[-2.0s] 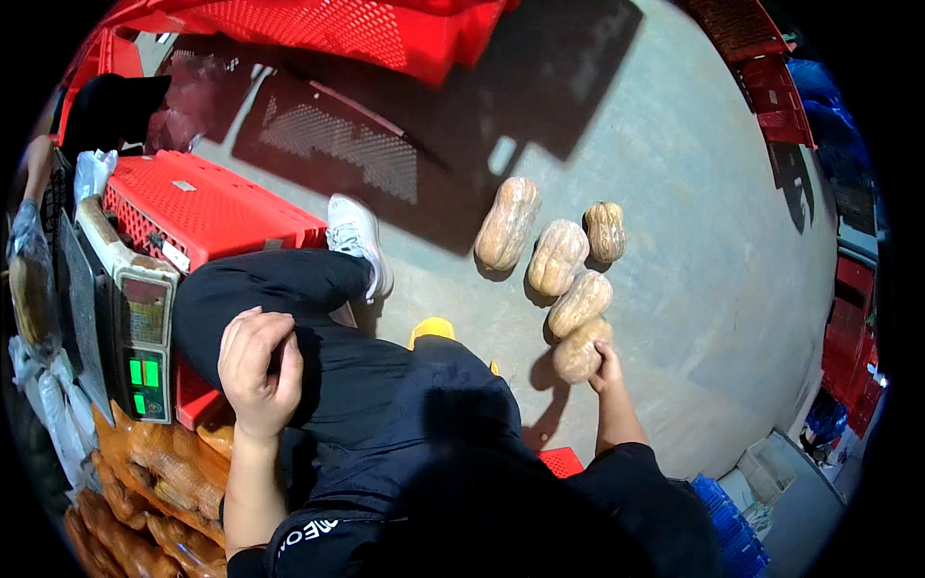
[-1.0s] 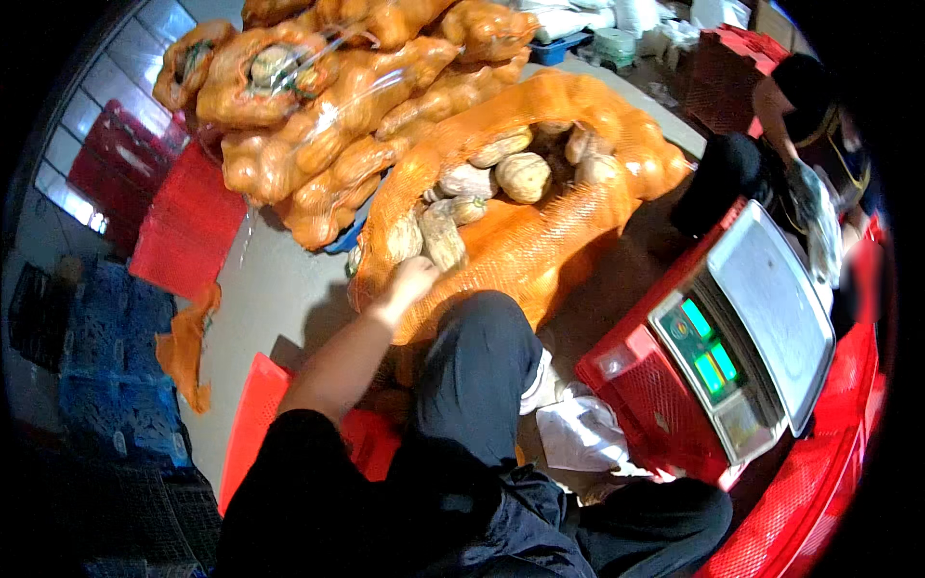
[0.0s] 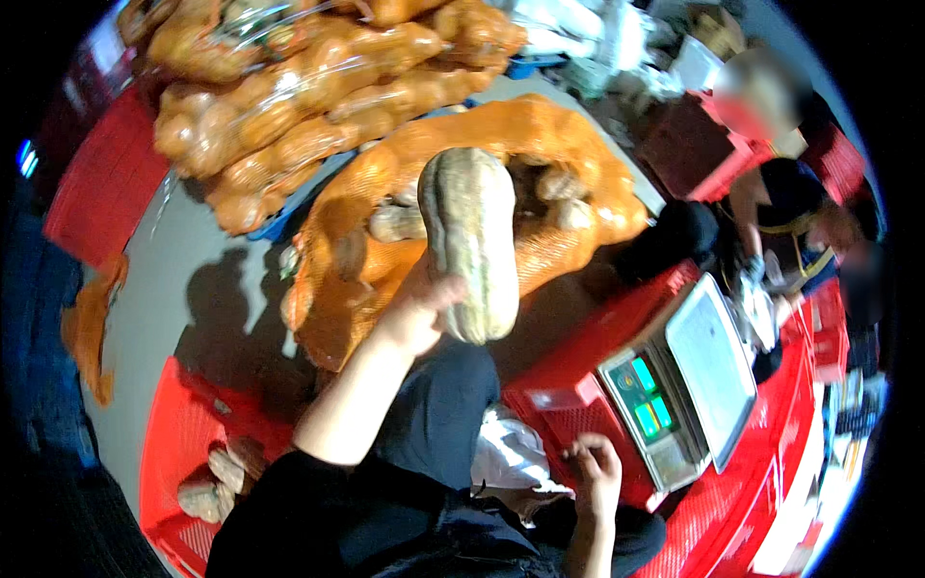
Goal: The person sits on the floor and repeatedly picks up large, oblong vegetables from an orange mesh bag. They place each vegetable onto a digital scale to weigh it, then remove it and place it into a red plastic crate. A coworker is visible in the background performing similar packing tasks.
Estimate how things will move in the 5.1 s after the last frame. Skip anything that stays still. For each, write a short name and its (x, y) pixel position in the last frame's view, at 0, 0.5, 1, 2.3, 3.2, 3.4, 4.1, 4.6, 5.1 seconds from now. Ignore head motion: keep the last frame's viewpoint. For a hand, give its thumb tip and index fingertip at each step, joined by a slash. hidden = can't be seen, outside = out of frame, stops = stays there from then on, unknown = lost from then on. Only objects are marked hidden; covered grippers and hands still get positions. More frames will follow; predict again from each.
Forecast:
long ribbed green-tan squash: (470, 243) (634, 437) (711, 399) (713, 364) (688, 434) (699, 441) (719, 362) (711, 375) (702, 368)
left hand: (456, 283)/(478, 238) (592, 473)/(594, 411) (664, 365)/(669, 350) (688, 278)/(680, 274) (727, 448)/(725, 374) (714, 438)/(707, 373) (447, 260)/(451, 252) (418, 230)/(421, 219) (678, 337)/(682, 314)
right hand: (576, 450)/(579, 439) (656, 482)/(629, 426) (713, 441)/(722, 401) (748, 440)/(736, 431) (702, 468)/(675, 440) (679, 487)/(723, 462) (719, 401)/(746, 370) (704, 415)/(745, 386) (707, 409)/(741, 378)

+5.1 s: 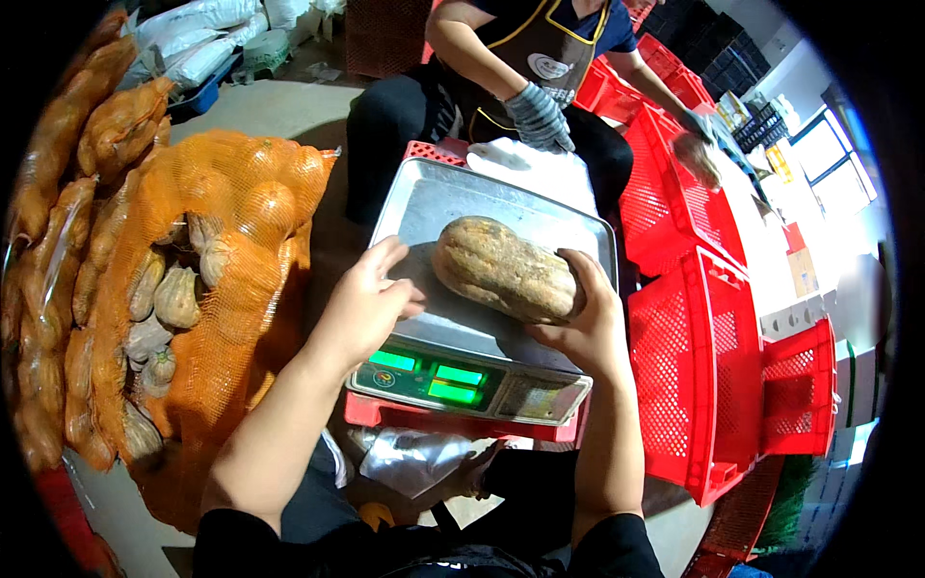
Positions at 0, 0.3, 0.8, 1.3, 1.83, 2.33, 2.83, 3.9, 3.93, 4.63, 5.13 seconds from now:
long ribbed green-tan squash: (506, 270) (535, 262) (510, 264) (502, 251) (520, 238) (503, 261) stops
mottled squash with green stem: (156, 371) (156, 371) (156, 371) (156, 371) (156, 371) (159, 375) (149, 388) (337, 497) (343, 491) (388, 470) (391, 474)
left hand: (409, 290)/(408, 246) (460, 331)/(473, 242) (499, 329)/(445, 236) (455, 295)/(458, 211) (404, 285)/(410, 243) (178, 359)/(175, 340) (162, 396)/(142, 372) (273, 528)/(293, 441) (288, 510)/(316, 436) (336, 452)/(372, 415) (356, 472)/(378, 431)
right hand: (542, 325)/(567, 251) (557, 342)/(569, 250) (545, 308)/(589, 250) (550, 281)/(575, 221) (574, 281)/(590, 220) (460, 385)/(458, 360) (389, 449)/(379, 445) (422, 559)/(404, 460) (415, 554)/(408, 473) (444, 545)/(448, 447) (461, 511)/(445, 451)

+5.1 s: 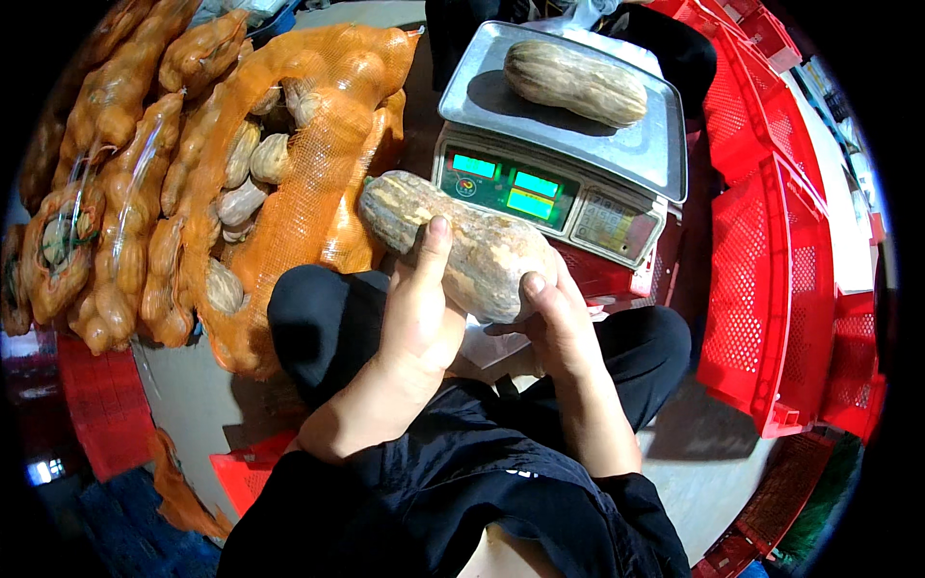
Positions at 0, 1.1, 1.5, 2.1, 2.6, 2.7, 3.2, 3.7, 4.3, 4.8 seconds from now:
mottled squash with green stem: (458, 246) (456, 257) (461, 262) (462, 250) (447, 254) (447, 256) (520, 151) (570, 98) (582, 81) (585, 69)
left hand: (423, 222)/(451, 210) (434, 237)/(458, 224) (430, 230)/(470, 225) (463, 264)/(459, 227) (428, 272)/(443, 222) (431, 276)/(442, 223) (527, 160)/(529, 134) (497, 122)/(508, 112) (307, 189)/(314, 173) (342, 187)/(349, 174)
right hand: (521, 281)/(515, 240) (540, 308)/(528, 250) (538, 314)/(523, 255) (549, 290)/(522, 254) (544, 322)/(546, 244) (553, 303)/(520, 250) (545, 235)/(605, 137) (607, 144)/(626, 79) (698, 76)/(693, 66) (626, 62)/(631, 50)

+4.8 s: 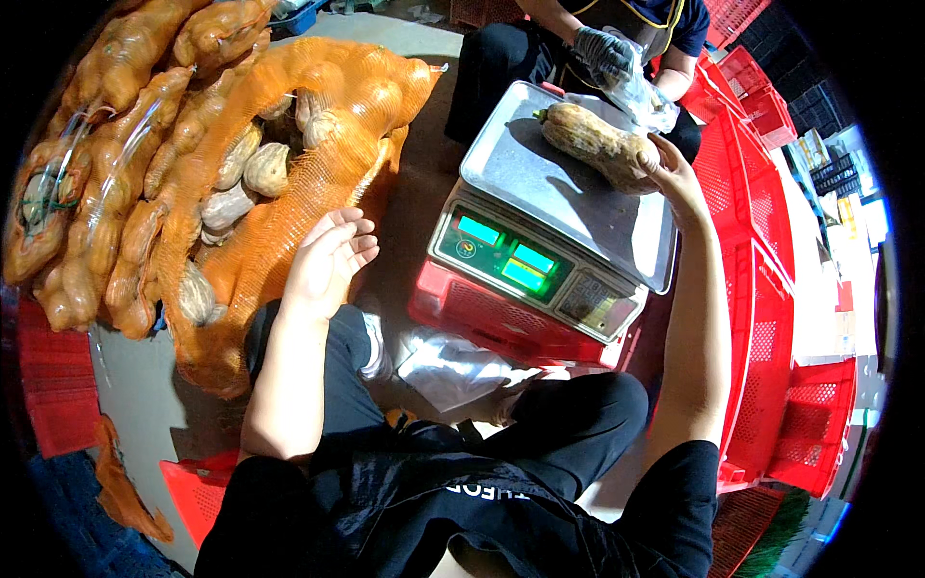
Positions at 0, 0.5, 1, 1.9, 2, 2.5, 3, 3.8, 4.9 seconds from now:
mottled squash with green stem: (600, 147) (605, 154) (605, 154) (580, 173) (585, 184) (587, 188) (592, 190) (611, 170) (593, 170)
yellowish squash with dry stem: (237, 156) (237, 156) (237, 156) (237, 156) (237, 156) (237, 156) (237, 156) (237, 156) (248, 140)
left hand: (347, 225)/(355, 213) (359, 227)/(366, 216) (365, 237)/(377, 240) (554, 124)/(539, 101) (585, 145)/(556, 96) (620, 198)/(575, 95) (580, 162)/(576, 110) (270, 239)/(271, 229) (246, 159)/(248, 132)
right hand: (643, 151)/(646, 134) (693, 140)/(684, 136) (686, 141)/(673, 156) (673, 203)/(663, 198) (677, 211)/(670, 208) (680, 212)/(674, 207) (666, 211)/(668, 192) (655, 190)/(675, 164) (419, 306)/(412, 294)

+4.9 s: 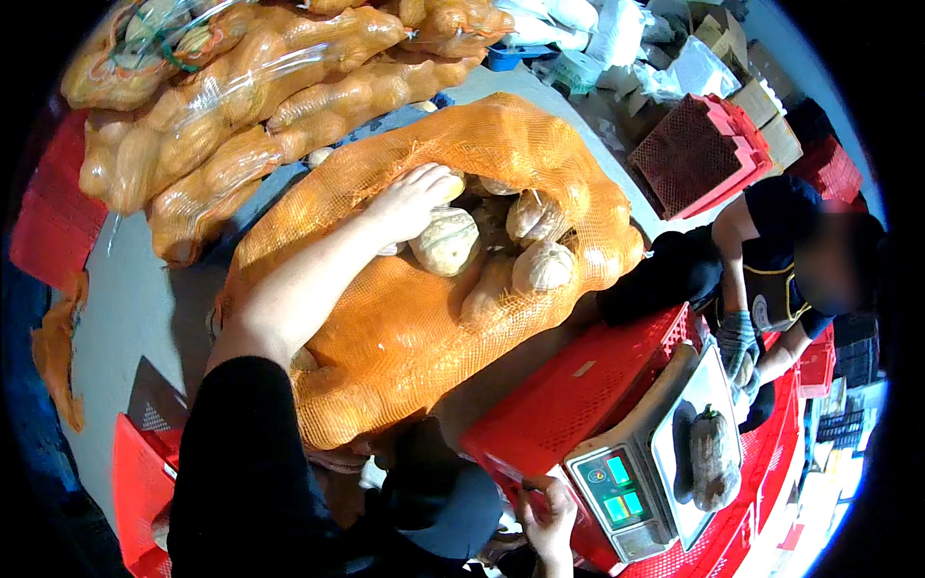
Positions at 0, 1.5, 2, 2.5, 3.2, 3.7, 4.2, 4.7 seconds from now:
yellowish squash with dry stem: (445, 188) (601, 573) outside outside (140, 510) hidden hidden hidden
round ribbed pale squash: (445, 241) (445, 241) (445, 241) (445, 241) (445, 241) (437, 232) (438, 245) (425, 242)
left hand: (422, 201)/(446, 173) outside/(600, 531) outside/(615, 571) outside/(543, 544) (135, 486)/(126, 485) (478, 265)/(464, 206) (443, 278)/(447, 219) (438, 255)/(399, 230)
right hand: (527, 495)/(530, 485) outside/(631, 560) outside/(619, 566) outside/(573, 566) (529, 519)/(532, 511) (514, 517)/(518, 509) (505, 518)/(511, 508) (525, 536)/(531, 529)

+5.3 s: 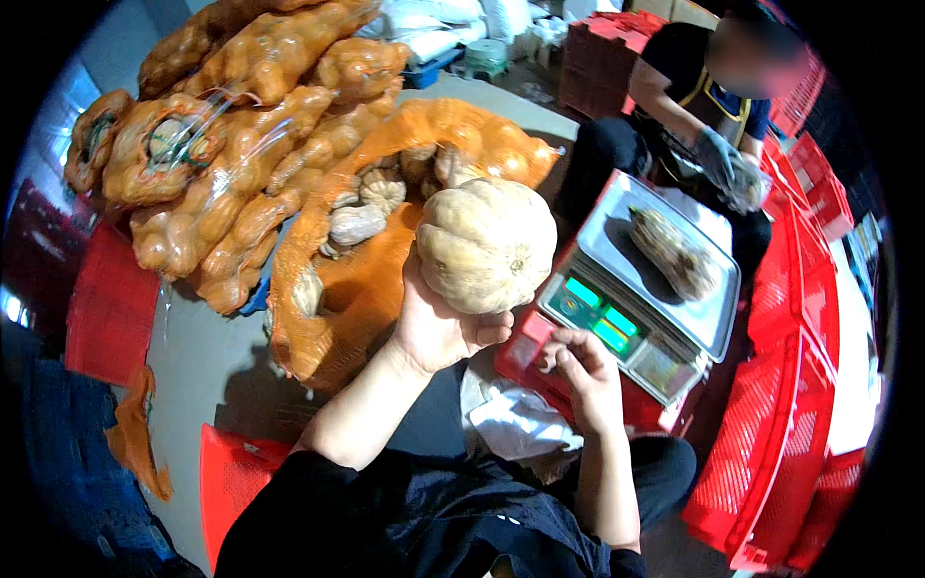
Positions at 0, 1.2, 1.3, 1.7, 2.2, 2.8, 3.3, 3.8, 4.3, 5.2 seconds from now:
round ribbed pale squash: (486, 244) (205, 523) (226, 545) hidden hidden hidden hidden hidden hidden hidden
short ribbed cream squash: (460, 183) (460, 183) (460, 183) (460, 183) (456, 183) (393, 209) (422, 307) (540, 398) (545, 404) (556, 412)
left hand: (411, 236)/(509, 249) (198, 507)/(204, 500) (204, 500)/(207, 501) (352, 248)/(354, 240) (480, 173)/(471, 178) (373, 210)/(376, 210) (417, 376)/(399, 250) (540, 437)/(497, 346) (497, 379)/(509, 358) (545, 453)/(538, 361)
right hand: (559, 353)/(555, 338) (546, 365)/(543, 362) (543, 372)/(539, 368) (540, 389)/(540, 385) (455, 268)/(474, 244) (471, 229)/(476, 225) (520, 284)/(472, 288) (600, 419)/(559, 366) (594, 437)/(564, 369) (607, 434)/(564, 366)

